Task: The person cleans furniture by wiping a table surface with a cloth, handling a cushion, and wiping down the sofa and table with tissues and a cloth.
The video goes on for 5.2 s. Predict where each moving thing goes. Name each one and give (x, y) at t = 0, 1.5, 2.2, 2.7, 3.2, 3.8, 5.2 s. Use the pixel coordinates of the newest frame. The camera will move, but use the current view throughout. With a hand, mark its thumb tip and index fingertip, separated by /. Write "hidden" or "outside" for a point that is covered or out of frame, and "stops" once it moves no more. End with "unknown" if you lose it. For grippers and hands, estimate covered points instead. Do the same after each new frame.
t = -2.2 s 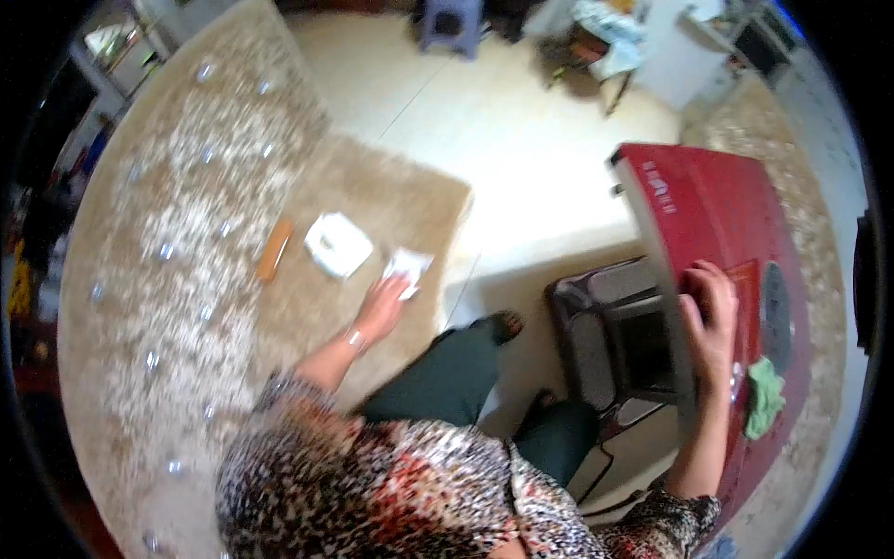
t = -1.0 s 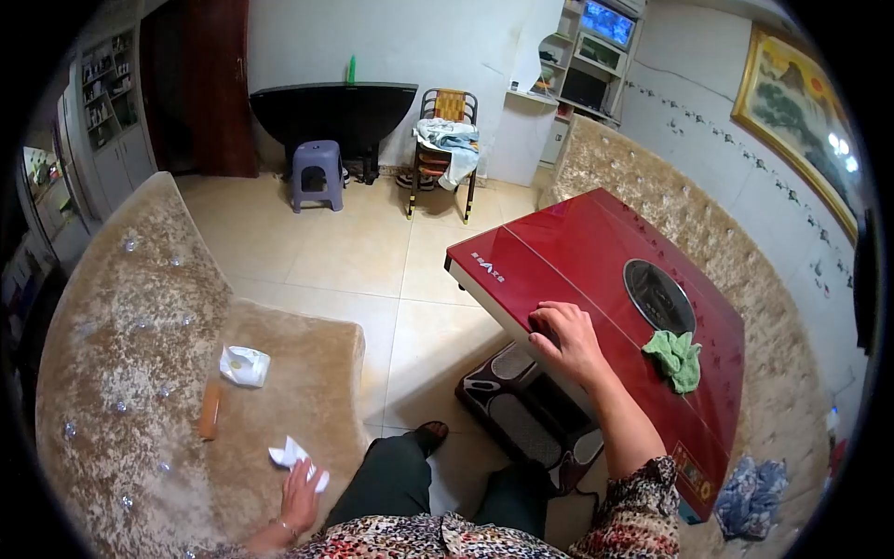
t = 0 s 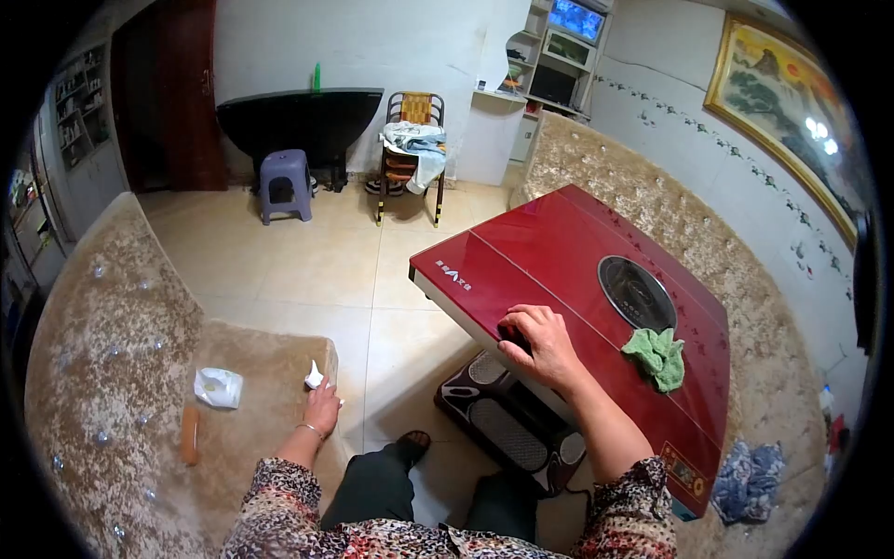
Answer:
white wet wipe: (317, 380) (304, 507) (279, 430) (255, 514) (272, 465) (242, 452) (251, 428)
left hand: (338, 406)/(337, 399) (309, 516)/(307, 513) (275, 439)/(277, 439) (254, 524)/(253, 520) (268, 475)/(270, 473) (235, 460)/(236, 459) (237, 404)/(225, 389)
right hand: (507, 347)/(508, 325) (517, 333)/(512, 313) (524, 334)/(521, 315) (512, 326)/(506, 308) (511, 321)/(505, 305) (509, 343)/(511, 325) (507, 343)/(510, 324)

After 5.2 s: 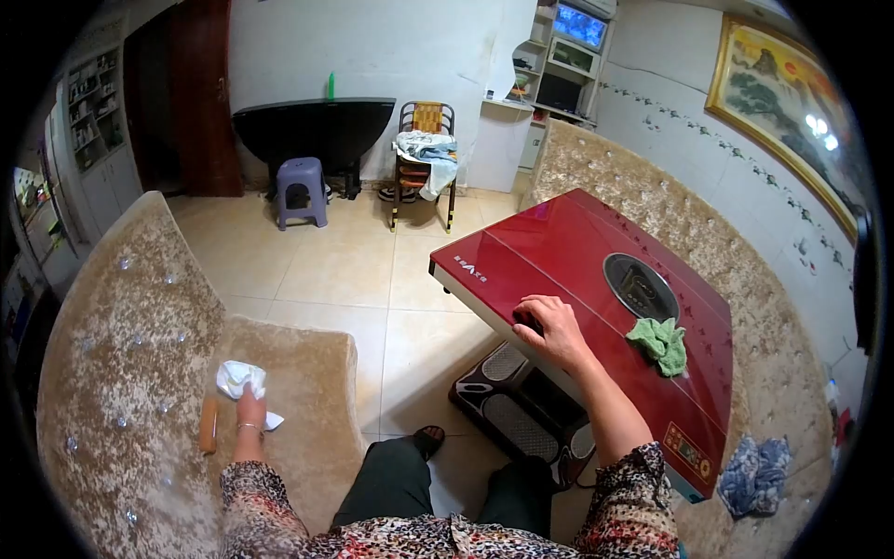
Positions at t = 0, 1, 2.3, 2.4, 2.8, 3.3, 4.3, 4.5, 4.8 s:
white wet wipe: (271, 419) (247, 451) (218, 358) (222, 362) (323, 350) (238, 326) (342, 421) (324, 399) (268, 362)
white pack of wet wipes: (240, 379) (244, 499) stops
left hand: (258, 396)/(247, 381) (245, 451)/(242, 431) (218, 365)/(216, 361) (233, 360)/(227, 354) (337, 354)/(344, 341) (245, 332)/(240, 323) (351, 432)/(358, 424) (319, 407)/(326, 398) (268, 371)/(270, 357)
right hand: (519, 328)/(522, 311) (482, 304)/(469, 264) (491, 308)/(474, 269) (488, 308)/(472, 268) (491, 307)/(474, 268) (489, 309)/(473, 268) (487, 304)/(469, 268) (488, 306)/(468, 269) (476, 307)/(467, 265)

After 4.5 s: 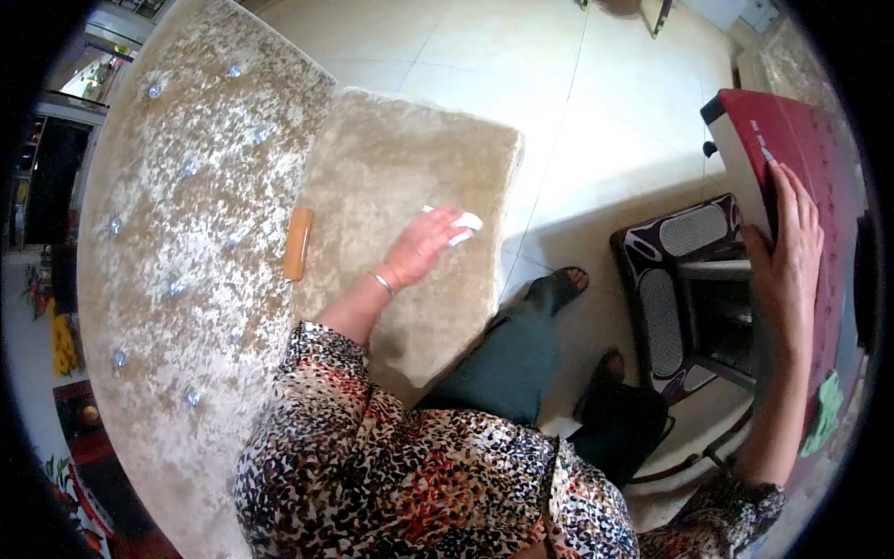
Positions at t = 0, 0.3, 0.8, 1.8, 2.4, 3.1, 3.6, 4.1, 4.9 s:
white wet wipe: (460, 224) (387, 155) (409, 202) (427, 304) (430, 301) (429, 343) (422, 326) (443, 271) (438, 354)
left hand: (450, 240)/(464, 229) (385, 171)/(391, 150) (409, 213)/(413, 192) (429, 323)/(439, 297) (431, 319)/(438, 293) (435, 359)/(434, 352) (415, 330)/(417, 320) (434, 278)/(431, 272) (440, 360)/(438, 353)
right hand: (764, 234)/(775, 163) (758, 234)/(780, 161) (759, 234)/(787, 173) (577, 398)/(588, 379) (560, 412)/(566, 392) stops

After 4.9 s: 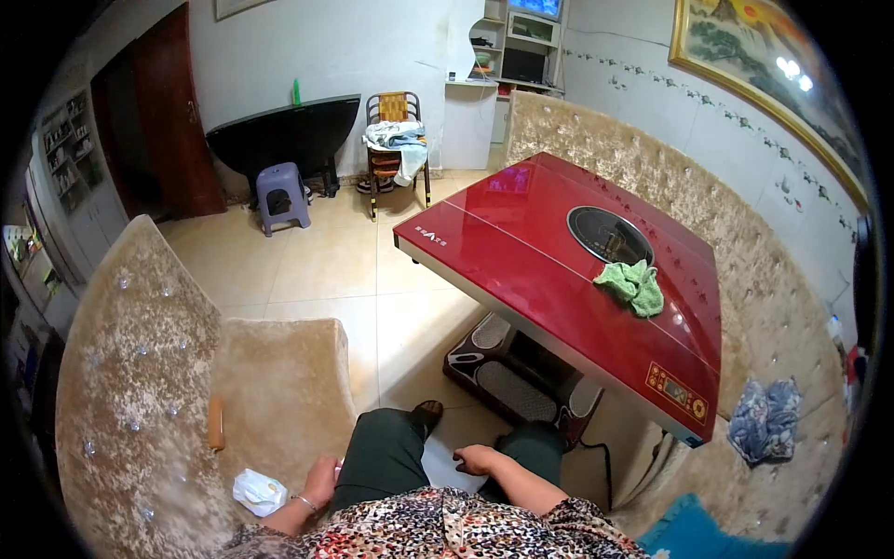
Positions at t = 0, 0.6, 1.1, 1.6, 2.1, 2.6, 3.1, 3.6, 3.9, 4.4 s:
white wet wipe: (338, 467) (353, 412) (328, 355) (332, 349) (356, 386) hidden hidden hidden hidden (312, 445)
left hand: (341, 470)/(338, 467) (351, 415)/(347, 411) (322, 356)/(320, 356) (325, 349)/(326, 345) (348, 386)/(346, 386) (357, 435)/(354, 431) (338, 484)/(340, 479) (341, 489)/(341, 482) (342, 491)/(342, 485) (311, 451)/(308, 449)

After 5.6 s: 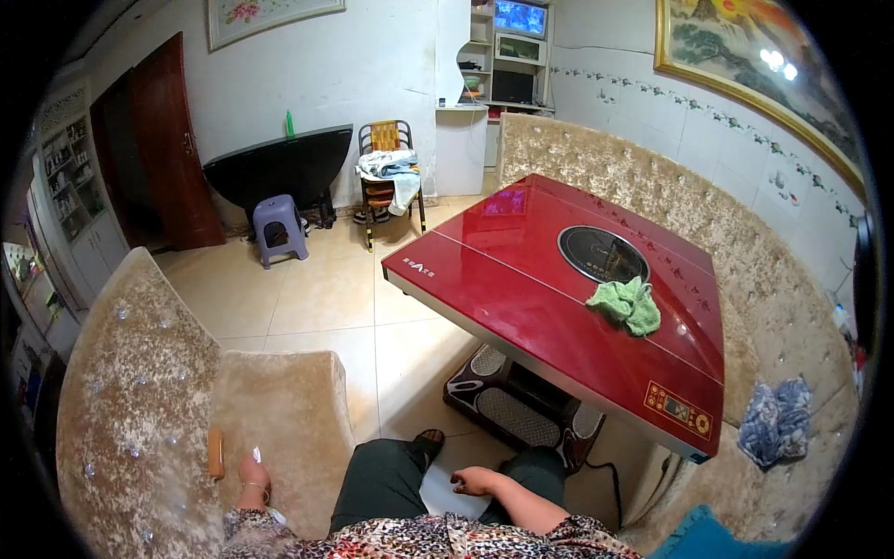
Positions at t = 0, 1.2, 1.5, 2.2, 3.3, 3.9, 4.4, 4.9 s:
white wet wipe: (257, 456) (247, 456) (309, 415) hidden (326, 492) (292, 454) (346, 444) (438, 420)
left hand: (256, 460)/(256, 459) (246, 459)/(244, 456) (306, 419)/(304, 420) (337, 504)/(331, 502) (339, 511)/(336, 503) (292, 464)/(289, 459) (331, 509)/(331, 503) (428, 427)/(435, 413)
right hand: (452, 492)/(451, 482) (450, 492)/(448, 482) (450, 491)/(448, 481) (448, 491)/(444, 480) (448, 490)/(445, 478) (450, 488)/(448, 477) (451, 493)/(447, 481) (443, 443)/(444, 415)

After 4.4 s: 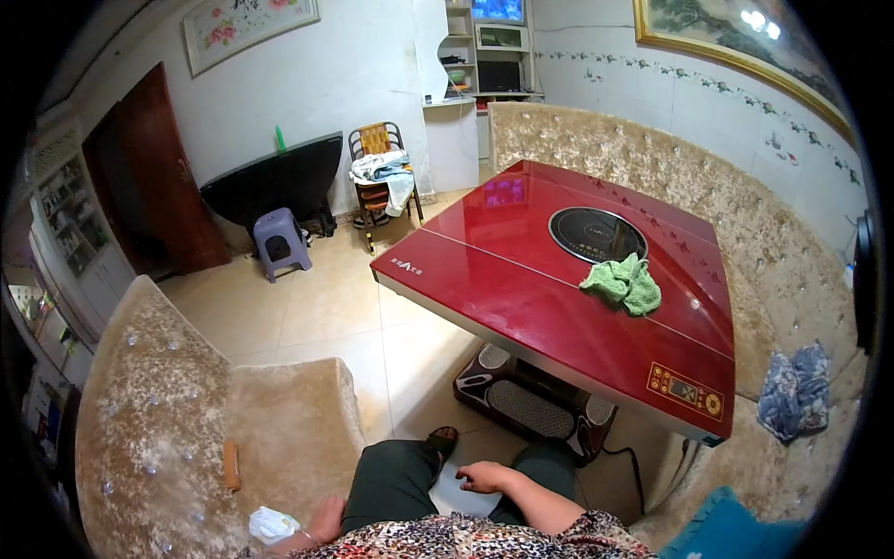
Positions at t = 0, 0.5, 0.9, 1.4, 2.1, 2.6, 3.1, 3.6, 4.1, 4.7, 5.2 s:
white wet wipe: (351, 447) (433, 417) (672, 370) (564, 323) (499, 299) (618, 323) (520, 245) (610, 328) (670, 261) (686, 332) (683, 337)
left hand: (344, 512)/(343, 507) (423, 425)/(430, 411) (496, 360)/(507, 340) (469, 267)/(463, 254) (468, 253)/(450, 237) (476, 268)/(464, 248) (468, 259)/(461, 245) (471, 266)/(463, 252) stops
right hand: (460, 490)/(456, 478) (439, 440)/(440, 413) (680, 386)/(677, 352) (550, 360)/(564, 319) (502, 326)/(498, 299) (616, 345)/(624, 314) (511, 262)/(518, 242) (609, 357)/(609, 325) (663, 269)/(672, 257) (678, 359)/(684, 330) (680, 363)/(682, 336)

